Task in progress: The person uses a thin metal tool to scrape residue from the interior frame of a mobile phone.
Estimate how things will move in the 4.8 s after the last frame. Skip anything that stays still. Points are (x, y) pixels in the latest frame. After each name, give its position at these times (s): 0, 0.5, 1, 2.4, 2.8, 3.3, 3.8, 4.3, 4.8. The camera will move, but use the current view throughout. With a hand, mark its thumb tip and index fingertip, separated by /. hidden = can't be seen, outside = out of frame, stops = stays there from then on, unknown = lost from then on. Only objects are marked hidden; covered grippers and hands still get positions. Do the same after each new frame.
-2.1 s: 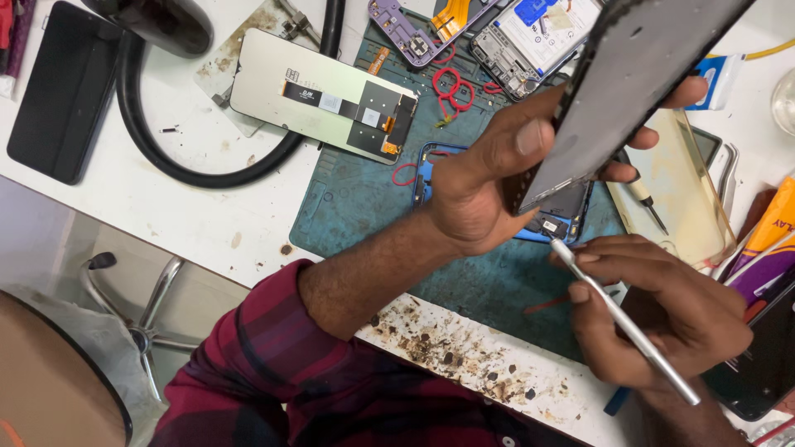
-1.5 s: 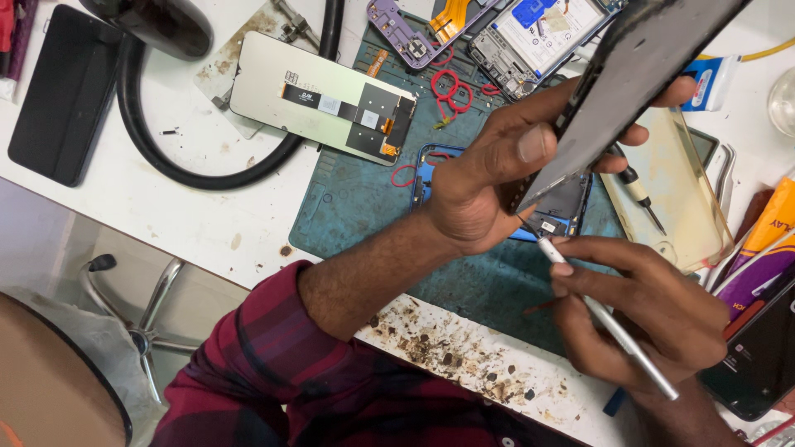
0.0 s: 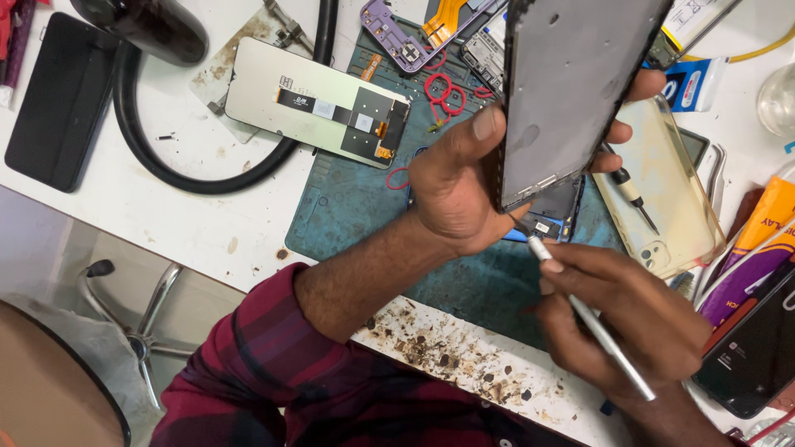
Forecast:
phone frame with grey inner plate: (574, 81) (571, 82) (574, 80) (570, 79) (582, 79) (554, 79) (598, 84) (617, 97) (626, 98)
silver craft knife: (581, 308) (577, 307) (576, 305) (593, 298) (603, 291) (635, 298) (604, 305) (595, 306) (608, 296)
left hand: (484, 124)/(587, 78) (474, 110)/(592, 76) (479, 99)/(597, 76) (482, 109)/(585, 78) (490, 114)/(585, 85) (469, 67)/(596, 63) (505, 115)/(601, 97) (519, 143)/(618, 132) (520, 156)/(616, 132)
right hand: (546, 286)/(554, 268) (543, 287)/(552, 258) (540, 296)/(545, 256) (555, 276)/(560, 250) (567, 269)/(572, 245) (591, 268)/(605, 248) (562, 271)/(573, 255) (555, 274)/(563, 257) (564, 260)/(579, 253)

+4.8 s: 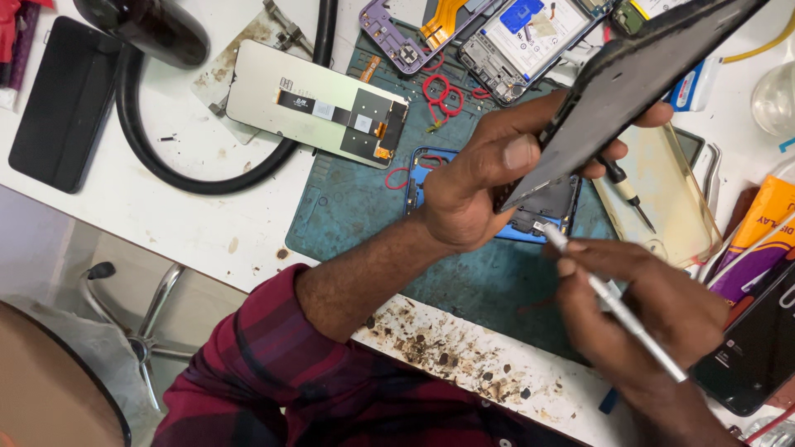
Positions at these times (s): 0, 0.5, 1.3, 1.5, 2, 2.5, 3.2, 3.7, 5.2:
phone frame with grey inner plate: (619, 97) (608, 94) (595, 104) (613, 171) (615, 210) (616, 212) (612, 224) (608, 241) (602, 236)
silver craft knife: (605, 293) (605, 290) (773, 285) (739, 254) (600, 245) (598, 245) (594, 249) (587, 256) (577, 272)
left hand: (516, 156)/(610, 131) (514, 152)/(607, 125) (533, 81)/(617, 92) (572, 112)/(655, 169) (593, 158)/(638, 207) (593, 161)/(638, 209) (602, 167)/(636, 232) (613, 184)/(629, 260) (600, 176)/(636, 246)
right hand: (561, 258)/(576, 251) (565, 262)/(575, 251) (709, 257)/(741, 234) (679, 259)/(710, 241) (601, 251)/(604, 235) (586, 250)/(593, 243) (586, 256)/(588, 241) (607, 273)/(583, 246) (605, 278)/(588, 263)

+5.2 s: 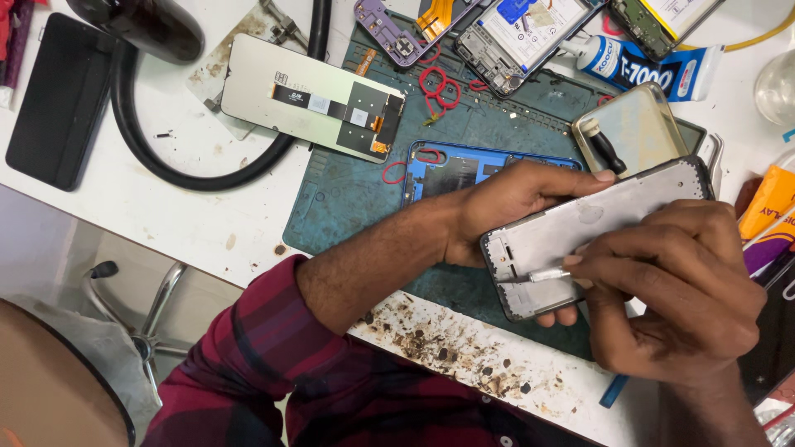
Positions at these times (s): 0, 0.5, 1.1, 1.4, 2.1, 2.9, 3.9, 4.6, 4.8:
phone frame with grey inner plate: (599, 233) (599, 232) (599, 231) (597, 232) (596, 233) (586, 236) (567, 84) stops
silver craft knife: (574, 269) (577, 280) (573, 280) (572, 282) (569, 287) (561, 293) (702, 215) (713, 260) (691, 289)
left hand: (596, 173)/(634, 243) (596, 171)/(624, 263) (595, 173)/(626, 261) (594, 173)/(627, 254) (596, 170)/(630, 254) (590, 172)/(624, 255) (485, 55)/(590, 67) (455, 99)/(577, 86) (464, 102)/(583, 96)
right hand: (602, 275)/(584, 260) (599, 278)/(584, 269) (600, 277)/(580, 265) (600, 278)/(578, 265) (605, 285)/(582, 277) (591, 284)/(568, 276) (664, 226)/(699, 221) (662, 246)/(681, 238) (615, 244)/(644, 245)

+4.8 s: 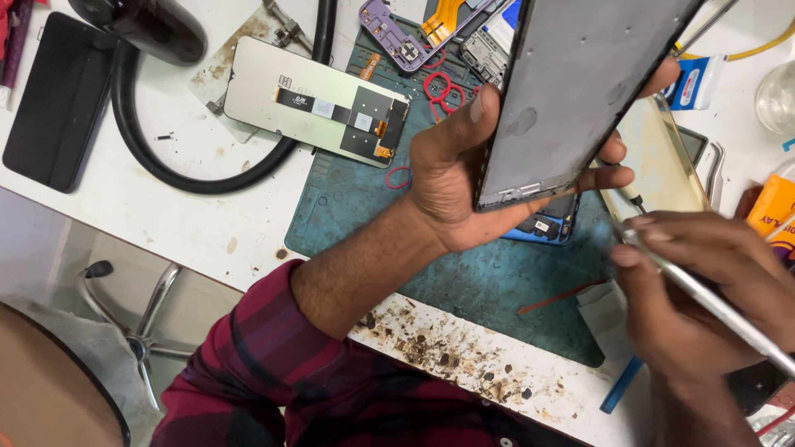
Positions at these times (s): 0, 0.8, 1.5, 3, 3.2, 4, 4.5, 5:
phone frame with grey inner plate: (579, 84) (630, 99) (637, 105) (624, 100) (621, 100) (622, 99) (622, 98) (583, 102)
silver craft knife: (702, 294) (574, 307) (576, 305) (606, 285) (592, 291) (598, 289) (617, 277) (619, 266)
left hand: (475, 101)/(595, 96) (533, 156)/(594, 119) (536, 171)/(597, 116) (519, 163)/(585, 116) (518, 163)/(589, 112) (518, 163)/(591, 113) (518, 157)/(586, 111) (510, 68)/(608, 76)
right hand: (624, 247)/(654, 249) (533, 276)/(571, 274) (541, 262)/(574, 278) (574, 243)/(602, 247) (565, 253)/(590, 257) (567, 251)/(589, 258) (582, 242)/(607, 247) (576, 251)/(595, 253)

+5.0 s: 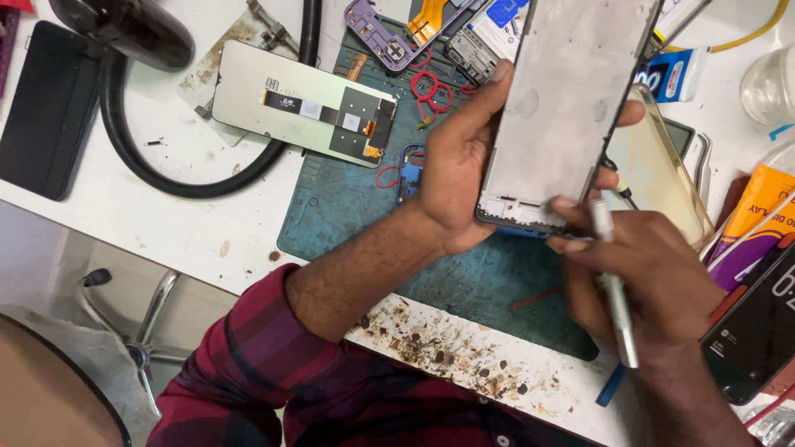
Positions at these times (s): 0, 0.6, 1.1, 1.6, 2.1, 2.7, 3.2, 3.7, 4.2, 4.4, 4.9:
phone frame with grey inner plate: (569, 99) (588, 106) (591, 109) (593, 112) (594, 110) (560, 97) (577, 102) (580, 107) (547, 83) (561, 82) (569, 80)
silver craft knife: (609, 261) (594, 268) (603, 271) (648, 271) (730, 273) (706, 307) (683, 299) (599, 295) (587, 285) (590, 277) (594, 281)
left hand: (496, 67)/(592, 73) (521, 85)/(606, 102) (520, 80)/(609, 95) (519, 77)/(610, 83) (519, 79)/(610, 88) (490, 60)/(592, 69) (509, 75)/(598, 86) (503, 87)/(601, 84) (465, 98)/(559, 81) (475, 112)/(560, 95) (488, 124)/(564, 92)
right hand: (566, 247)/(585, 248) (563, 239)/(573, 247) (573, 249)/(583, 252) (587, 248)/(619, 254) (661, 243)/(711, 260) (634, 291)/(695, 286) (607, 262)/(626, 229) (569, 279)/(589, 269) (555, 270)/(569, 263) (558, 260)/(575, 251) (565, 269)/(578, 259)

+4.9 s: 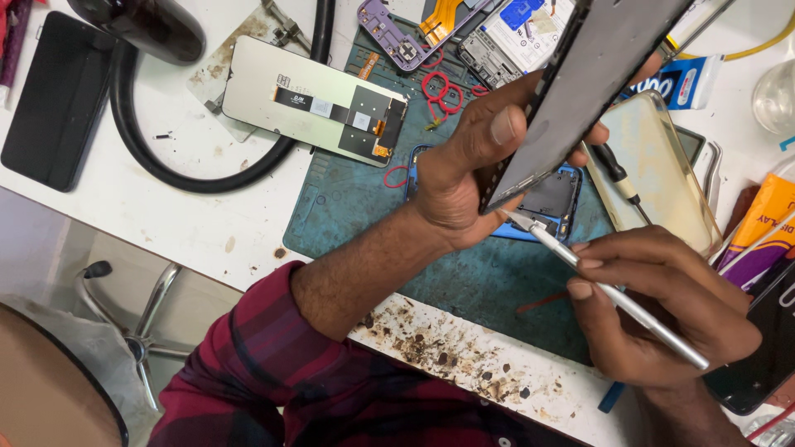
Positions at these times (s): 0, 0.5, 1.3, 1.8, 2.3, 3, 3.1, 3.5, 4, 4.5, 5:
phone frame with grey inner plate: (584, 84) (588, 88) (601, 93) (597, 90) (585, 89) (595, 91) (595, 91) (596, 91) stops
silver craft knife: (604, 287) (588, 291) (636, 271) (565, 298) (593, 286) (600, 294) (599, 291) (601, 291) (595, 292) (602, 286) (589, 293)
left hand: (502, 127)/(577, 97) (506, 137)/(573, 101) (508, 151)/(578, 101) (504, 147)/(581, 104) (488, 143)/(587, 93) (494, 147)/(592, 92) (493, 149)/(589, 92) (496, 148)/(584, 91) stops
right hand: (574, 274)/(588, 264) (563, 275)/(574, 262) (605, 251)/(618, 241) (540, 294)/(542, 289) (574, 264)/(589, 251) (564, 270)/(578, 274) (564, 274)/(576, 275) (565, 272)/(574, 274) (561, 277)/(569, 273) (569, 274)/(580, 267) (555, 282)/(565, 274)

